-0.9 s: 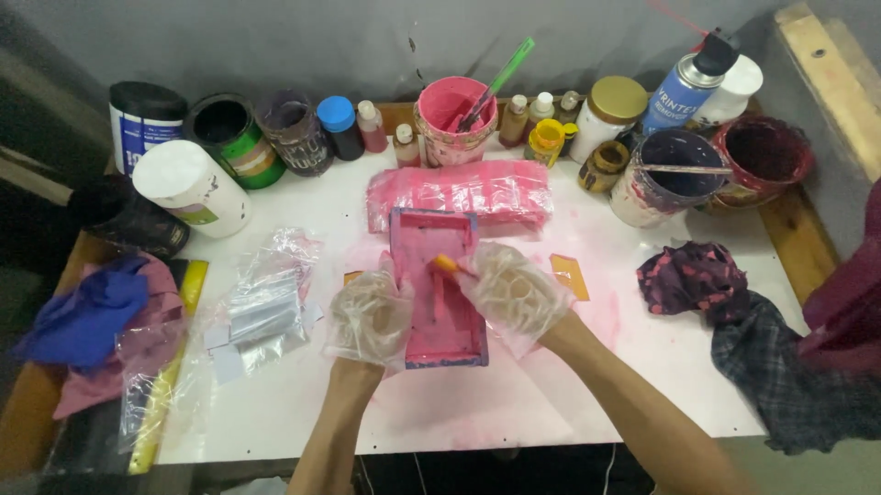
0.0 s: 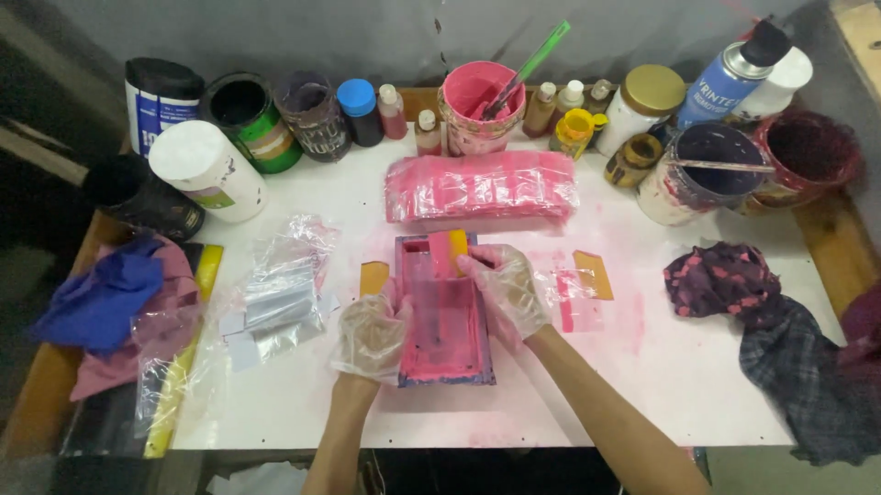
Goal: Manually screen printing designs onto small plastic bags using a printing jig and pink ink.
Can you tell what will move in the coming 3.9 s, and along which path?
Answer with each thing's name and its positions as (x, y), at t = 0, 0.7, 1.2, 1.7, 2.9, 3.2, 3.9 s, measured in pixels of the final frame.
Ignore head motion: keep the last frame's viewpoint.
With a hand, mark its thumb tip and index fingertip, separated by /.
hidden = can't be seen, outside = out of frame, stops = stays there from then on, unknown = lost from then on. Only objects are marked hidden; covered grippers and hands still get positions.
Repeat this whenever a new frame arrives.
small yellow-handled squeegee: (449, 252) (438, 254) (424, 252) (422, 296) (432, 331) (420, 262) (453, 285)
right hand: (448, 254)/(461, 246) (436, 261)/(449, 251) (427, 265)/(432, 256) (421, 294)/(406, 290) (445, 344)/(443, 347) (453, 271)/(466, 264) (442, 289)/(470, 320)

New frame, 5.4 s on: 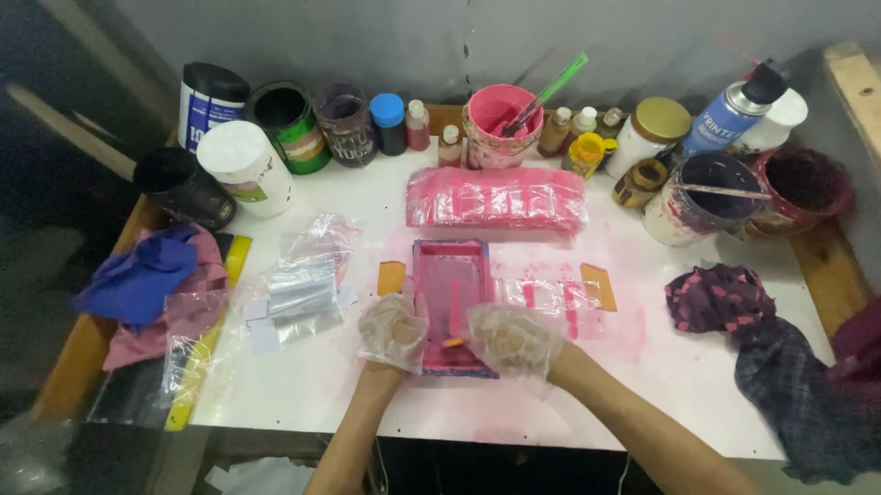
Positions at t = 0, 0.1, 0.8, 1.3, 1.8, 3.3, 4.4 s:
small yellow-handled squeegee: (456, 344) (451, 307) (448, 329) (450, 262) (454, 329) (460, 268) (443, 264)
right hand: (465, 341)/(467, 347) (467, 315)/(462, 309) (480, 360)/(478, 356) (429, 292)/(438, 270) (438, 341)/(442, 323) (466, 260)/(476, 244) (450, 256)/(457, 241)

